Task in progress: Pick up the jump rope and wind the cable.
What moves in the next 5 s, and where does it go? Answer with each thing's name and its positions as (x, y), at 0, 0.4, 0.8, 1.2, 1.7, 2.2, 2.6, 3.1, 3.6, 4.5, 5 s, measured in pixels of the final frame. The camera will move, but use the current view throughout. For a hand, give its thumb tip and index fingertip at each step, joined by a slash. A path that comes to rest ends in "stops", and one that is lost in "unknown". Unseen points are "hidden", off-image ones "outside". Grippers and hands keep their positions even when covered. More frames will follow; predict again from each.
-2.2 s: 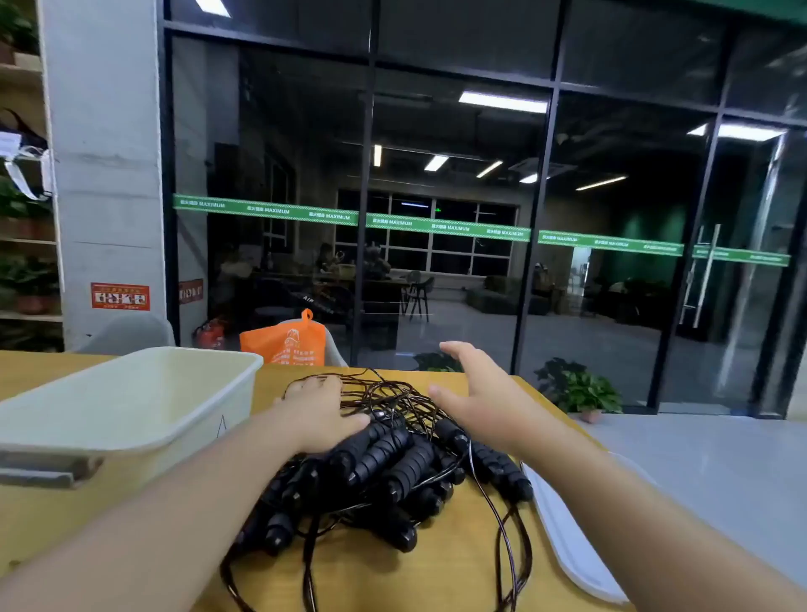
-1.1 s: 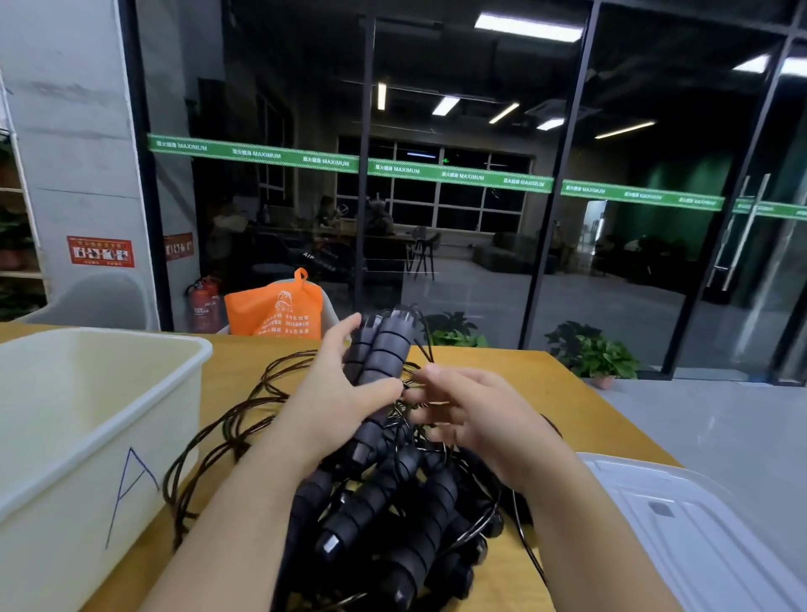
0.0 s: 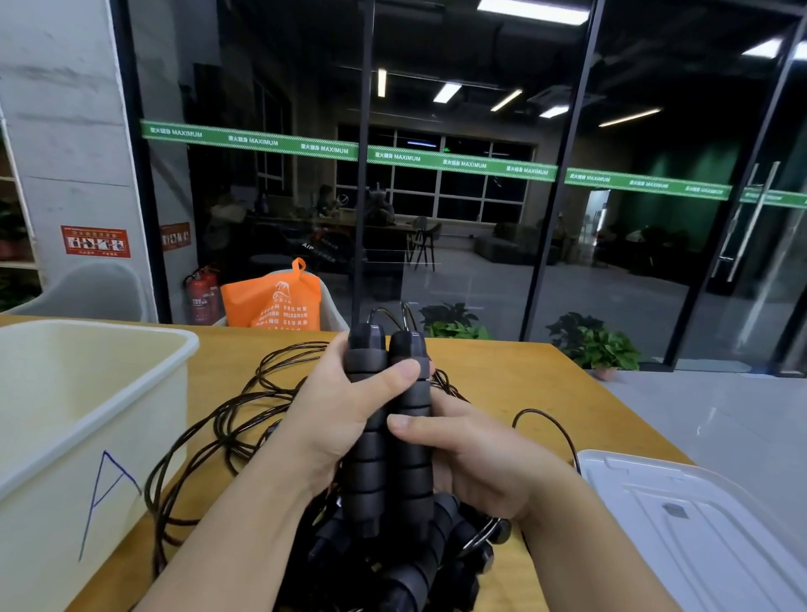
black jump rope with foam handles: (387, 429) (364, 381) (435, 359) (493, 368) (553, 325) (572, 337) (538, 347) (565, 272) (593, 267) (532, 311) (510, 297)
left hand: (417, 371)/(400, 340) (373, 333)/(346, 318) (356, 321)/(329, 298) (442, 310)/(412, 258) (385, 303)/(387, 325) (383, 231)/(395, 279) (397, 107)/(417, 163) (459, 324)/(411, 297) (287, 324)/(270, 320) (390, 215)/(420, 203) (394, 176)/(438, 208)
right hand: (383, 425)/(360, 396) (351, 446)/(372, 363) (429, 422)/(429, 378) (496, 458)/(476, 415) (568, 413)/(513, 359) (555, 403)/(524, 371) (512, 402)/(463, 366) (506, 314)/(498, 280) (541, 297)/(543, 285) (478, 351)/(488, 336) (465, 325)/(454, 316)

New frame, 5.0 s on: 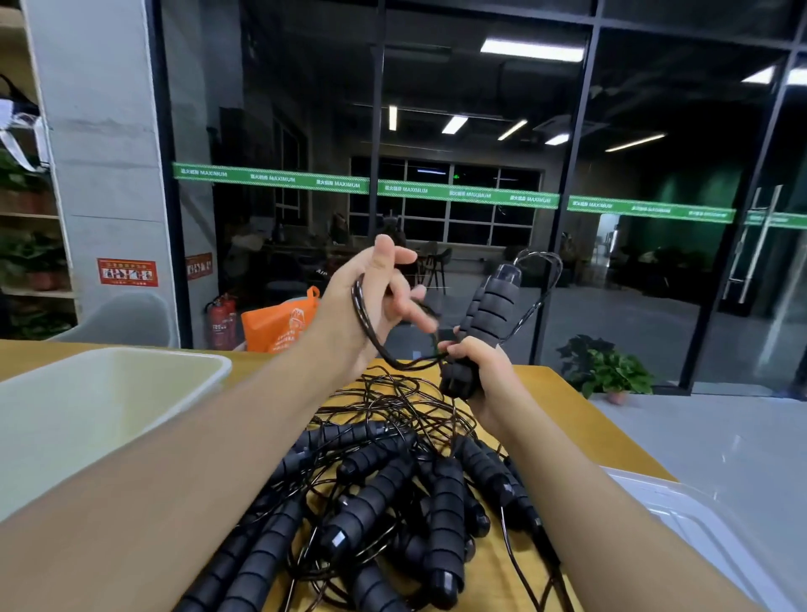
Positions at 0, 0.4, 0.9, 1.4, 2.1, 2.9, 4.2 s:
black jump rope with foam handles: (480, 328) (489, 311) (503, 294) (534, 295) (492, 343) (463, 398) (453, 383)
left hand: (385, 242)/(419, 262) (398, 308)/(398, 316) (467, 394)/(412, 334) (429, 264)/(442, 282) (388, 306)/(389, 304) (411, 333)/(423, 340) (463, 457)/(442, 338)
right hand: (447, 351)/(443, 342) (455, 324)/(452, 317) (504, 329)/(449, 308) (538, 340)/(480, 310) (484, 391)/(463, 360) (469, 443)/(435, 414) (440, 411)/(408, 399)

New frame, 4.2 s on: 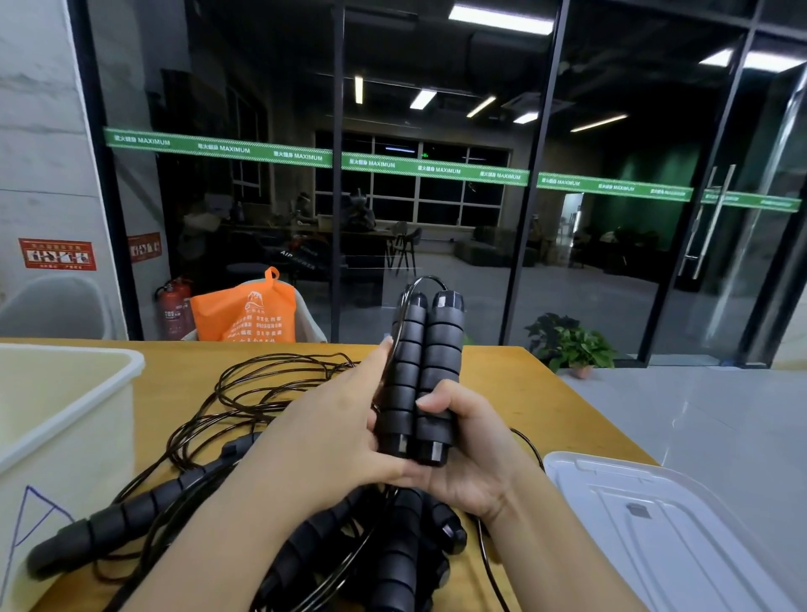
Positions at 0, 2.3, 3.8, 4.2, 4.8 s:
black jump rope with foam handles: (421, 376) (473, 358) (414, 398) (409, 353) (446, 356)
left hand: (434, 468)/(407, 320) (429, 428)/(441, 391) (409, 388)/(367, 411) (462, 399)/(438, 414) (436, 391)/(439, 450)
right hand: (404, 413)/(366, 398) (436, 392)/(430, 386) (451, 432)/(444, 358) (449, 381)/(454, 360) (444, 404)/(448, 392)

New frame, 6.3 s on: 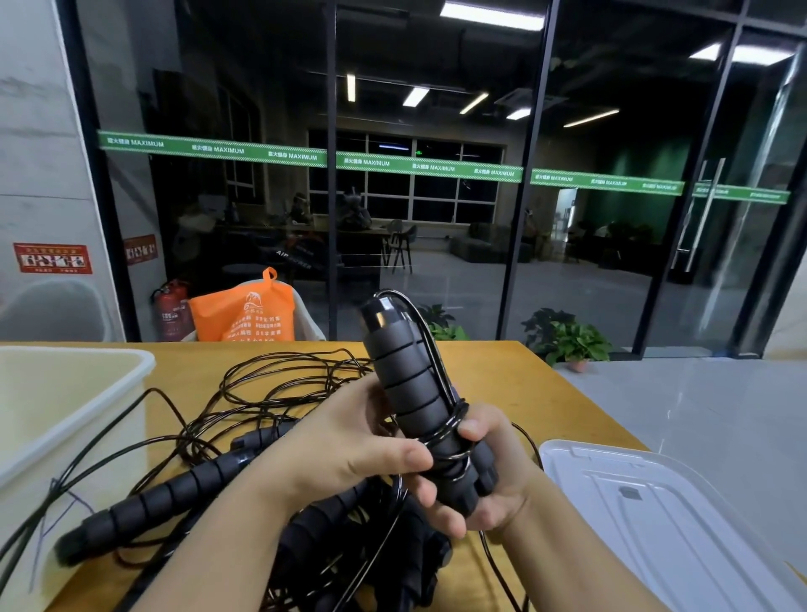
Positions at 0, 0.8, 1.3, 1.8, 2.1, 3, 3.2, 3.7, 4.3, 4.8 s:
black jump rope with foam handles: (426, 401) (378, 369) (411, 370) (403, 380) (382, 373) (418, 377) (415, 381) (372, 367) (422, 357) (414, 364)
left hand: (451, 456)/(449, 402) (417, 354)/(389, 363) (426, 380)/(370, 386) (393, 418)/(431, 352) (438, 367)/(389, 350) (396, 418)/(405, 369) (395, 416)/(436, 400) (398, 338)/(384, 351) (396, 356)/(404, 356) (405, 373)/(411, 347)
right hand: (420, 432)/(365, 462) (398, 422)/(381, 409) (438, 422)/(389, 411) unknown

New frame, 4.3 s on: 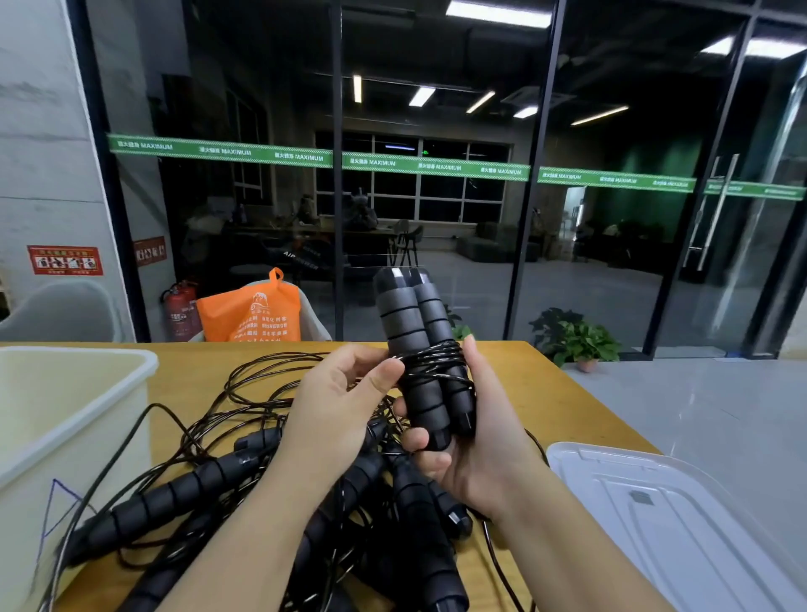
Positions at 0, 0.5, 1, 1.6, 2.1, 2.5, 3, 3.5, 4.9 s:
black jump rope with foam handles: (425, 357) (416, 364) (410, 360) (397, 358) (417, 348) (428, 348) (431, 349) (416, 356) (405, 385)
left hand: (398, 356)/(407, 356) (406, 374)/(414, 347) (419, 360)/(393, 345) (430, 382)/(370, 332) (414, 366)/(394, 388) (375, 345)/(411, 327) (404, 369)/(400, 365) (387, 352)/(382, 387) (380, 387)/(377, 351)

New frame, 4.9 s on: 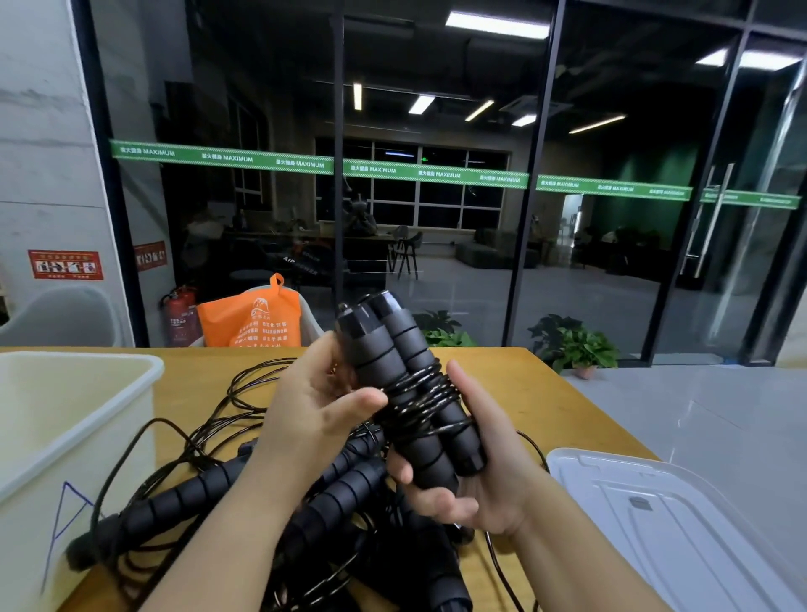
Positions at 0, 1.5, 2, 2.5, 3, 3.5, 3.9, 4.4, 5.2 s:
black jump rope with foam handles: (411, 391) (413, 394) (381, 377) (400, 375) (431, 370) (420, 369) (403, 388) (372, 385) (397, 382)
left hand: (389, 393)/(384, 357) (415, 390)/(412, 372) (387, 346)/(393, 363) (407, 363)/(403, 365) (373, 364)/(381, 378) (369, 363)/(381, 396) (370, 375)/(388, 371) (398, 343)/(359, 356) (357, 359)/(350, 343)
right hand: (442, 361)/(366, 418) (440, 439)/(361, 432) (405, 428)/(406, 334) (400, 446)/(413, 327) (456, 434)/(415, 390) (446, 392)/(376, 388) unknown

